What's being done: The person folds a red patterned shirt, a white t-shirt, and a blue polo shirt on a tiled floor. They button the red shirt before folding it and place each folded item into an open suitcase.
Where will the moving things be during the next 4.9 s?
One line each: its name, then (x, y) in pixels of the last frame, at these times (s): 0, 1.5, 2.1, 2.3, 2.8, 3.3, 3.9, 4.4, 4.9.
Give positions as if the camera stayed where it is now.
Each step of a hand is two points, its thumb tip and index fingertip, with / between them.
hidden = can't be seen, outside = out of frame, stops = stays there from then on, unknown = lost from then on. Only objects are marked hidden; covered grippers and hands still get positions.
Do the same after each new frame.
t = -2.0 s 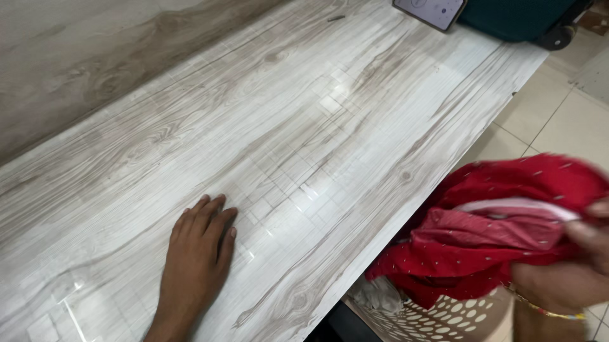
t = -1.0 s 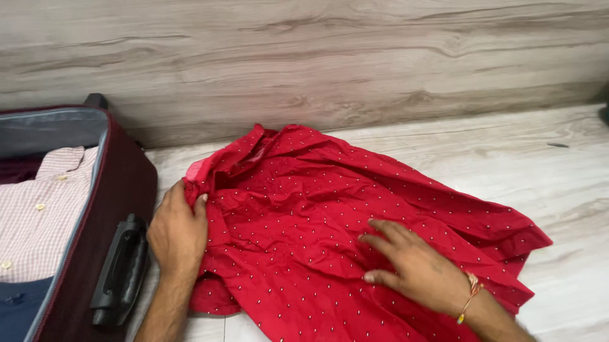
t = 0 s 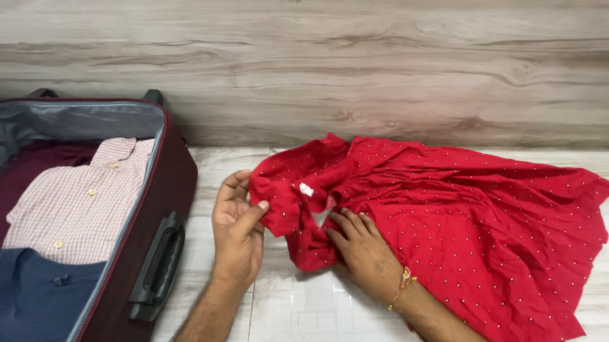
red patterned button-up shirt: (447, 223) (389, 190) (366, 200) (340, 252) (344, 267) (323, 262) (331, 250) (340, 249) (373, 249)
left hand: (263, 203)/(247, 173) (295, 225)/(277, 184) (256, 122)/(259, 112) (248, 117)/(250, 114) (306, 232)/(286, 192) (250, 173)/(238, 179) (287, 173)/(291, 152) (338, 175)/(344, 169) (319, 160)/(333, 149)
right hand: (337, 262)/(332, 225) (486, 165)/(493, 152) (368, 242)/(360, 239) (346, 302)/(330, 298) (355, 227)/(359, 190) (386, 204)/(406, 195) (354, 177)/(349, 153) (459, 288)/(450, 268) outside/(453, 334)

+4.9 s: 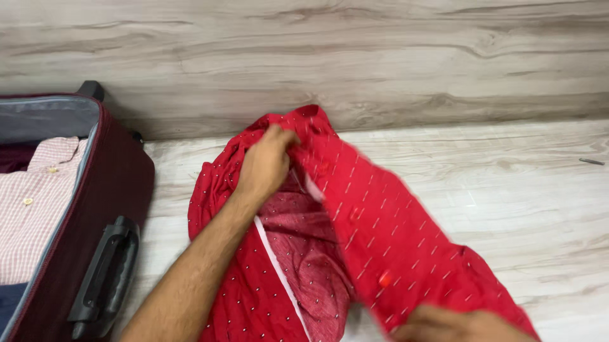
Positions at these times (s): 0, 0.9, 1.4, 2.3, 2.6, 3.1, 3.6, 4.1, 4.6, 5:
red patterned button-up shirt: (338, 242) (305, 249) (305, 237) (307, 237) (304, 238) (306, 239) (310, 235) (304, 228) (296, 231) (294, 235)
left hand: (279, 153)/(292, 141) (256, 211)/(245, 213) (234, 158)/(227, 155) (280, 194)/(282, 166) (286, 202)/(287, 194) (283, 206)/(282, 179) (280, 168)/(281, 158) (280, 158)/(273, 132) (265, 190)/(260, 184) (271, 202)/(273, 196)
right hand: (446, 337)/(418, 320) (326, 202)/(346, 206) (324, 185)/(317, 180) (318, 190)/(308, 178) (311, 194)/(301, 181) (317, 191)/(317, 153) (317, 199)/(321, 191) (309, 194)/(301, 185) (300, 211)/(287, 201) (288, 214)/(279, 204)

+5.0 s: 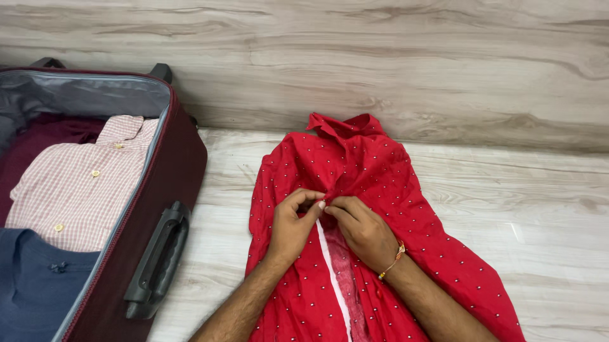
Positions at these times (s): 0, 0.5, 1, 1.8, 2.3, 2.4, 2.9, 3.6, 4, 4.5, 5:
left hand: (322, 204)/(324, 198) (326, 215)/(325, 209) (318, 218)/(316, 216) (328, 219)/(328, 215) (329, 226)/(330, 218) (329, 226)/(330, 220) (332, 229)/(330, 210) (331, 228)/(329, 211) (329, 223)/(327, 219) (331, 227)/(330, 208) (321, 220)/(320, 204)
right hand: (339, 220)/(332, 209) (340, 217)/(331, 201) (351, 204)/(347, 191) (339, 223)/(337, 219) (342, 222)/(338, 205) (342, 222)/(337, 207) (341, 225)/(347, 222) (345, 225)/(339, 213) (341, 222)/(340, 210) (346, 217)/(346, 210) (343, 208)/(343, 200)

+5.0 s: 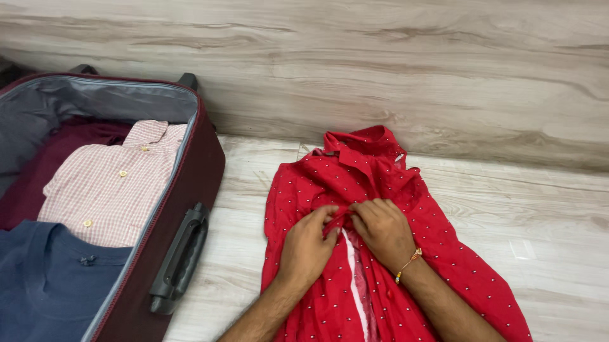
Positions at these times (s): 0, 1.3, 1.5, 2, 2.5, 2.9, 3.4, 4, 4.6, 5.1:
left hand: (334, 227)/(333, 212) (329, 229)/(329, 223) (333, 231)/(333, 227) (335, 233)/(334, 230) (339, 240)/(337, 229) (335, 245)/(339, 243) (337, 244)/(341, 227) (314, 205)/(309, 201) (340, 238)/(332, 241) (342, 239)/(339, 239)
right hand: (355, 216)/(356, 208) (348, 240)/(349, 232) (345, 240)/(349, 234) (345, 242)/(346, 234) (347, 242)/(347, 229) (348, 239)/(348, 229) (352, 242)/(353, 231) (365, 192)/(368, 180) (364, 239)/(363, 230) (367, 241)/(362, 230)

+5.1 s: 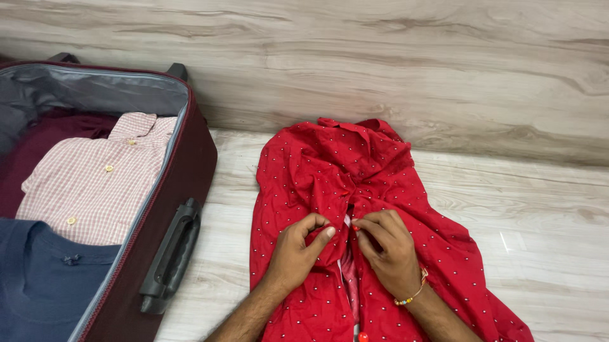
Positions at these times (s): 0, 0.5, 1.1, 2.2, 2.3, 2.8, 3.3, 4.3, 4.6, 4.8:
red patterned button-up shirt: (352, 242) (346, 244) (342, 246) (341, 251) (341, 251) (341, 250) (344, 244) (340, 242) (341, 243) (348, 250)
left hand: (334, 232)/(331, 232) (336, 238)/(334, 236) (335, 243)/(334, 237) (334, 241)/(337, 237) (335, 244)/(338, 235) (337, 247)/(341, 234) (329, 250)/(341, 241) (333, 241)/(333, 239) (336, 247)/(333, 234) (330, 247)/(324, 235)
right hand: (359, 235)/(355, 223) (349, 244)/(350, 236) (345, 247)/(346, 239) (342, 248)/(346, 244) (342, 247)/(347, 245) (346, 249)/(347, 243) (346, 248)/(347, 235) (342, 250)/(342, 237) (344, 239)/(346, 234) (346, 226)/(344, 217)

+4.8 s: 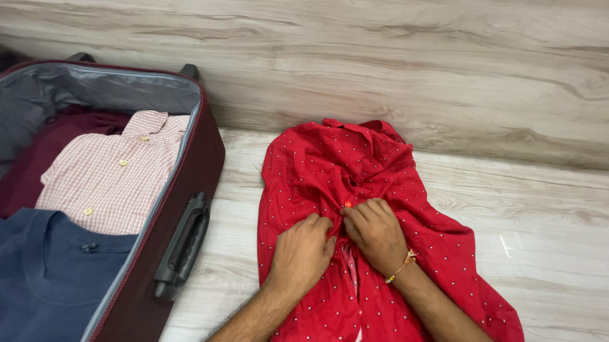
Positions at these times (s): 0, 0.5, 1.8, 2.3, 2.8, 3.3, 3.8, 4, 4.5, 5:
red patterned button-up shirt: (350, 242) (351, 239) (355, 230) (353, 238) (351, 239) (349, 233) (351, 233) (351, 233) (354, 230) (356, 227)
left hand: (333, 239)/(327, 227) (318, 235)/(316, 234) (326, 252)/(323, 246) (331, 249)/(322, 247) (334, 251)/(321, 249) (328, 246)/(327, 253) (332, 250)/(334, 253) (335, 256)/(336, 253) (337, 265)/(341, 252) (339, 265)/(339, 250)
right hand: (348, 220)/(347, 210) (358, 236)/(371, 224) (362, 263)/(357, 246) (364, 257)/(363, 251) (371, 250)/(368, 237) (346, 260)/(349, 252) (341, 267)/(346, 258) (342, 264)/(348, 252) (345, 264)/(351, 251) (347, 259)/(350, 252)

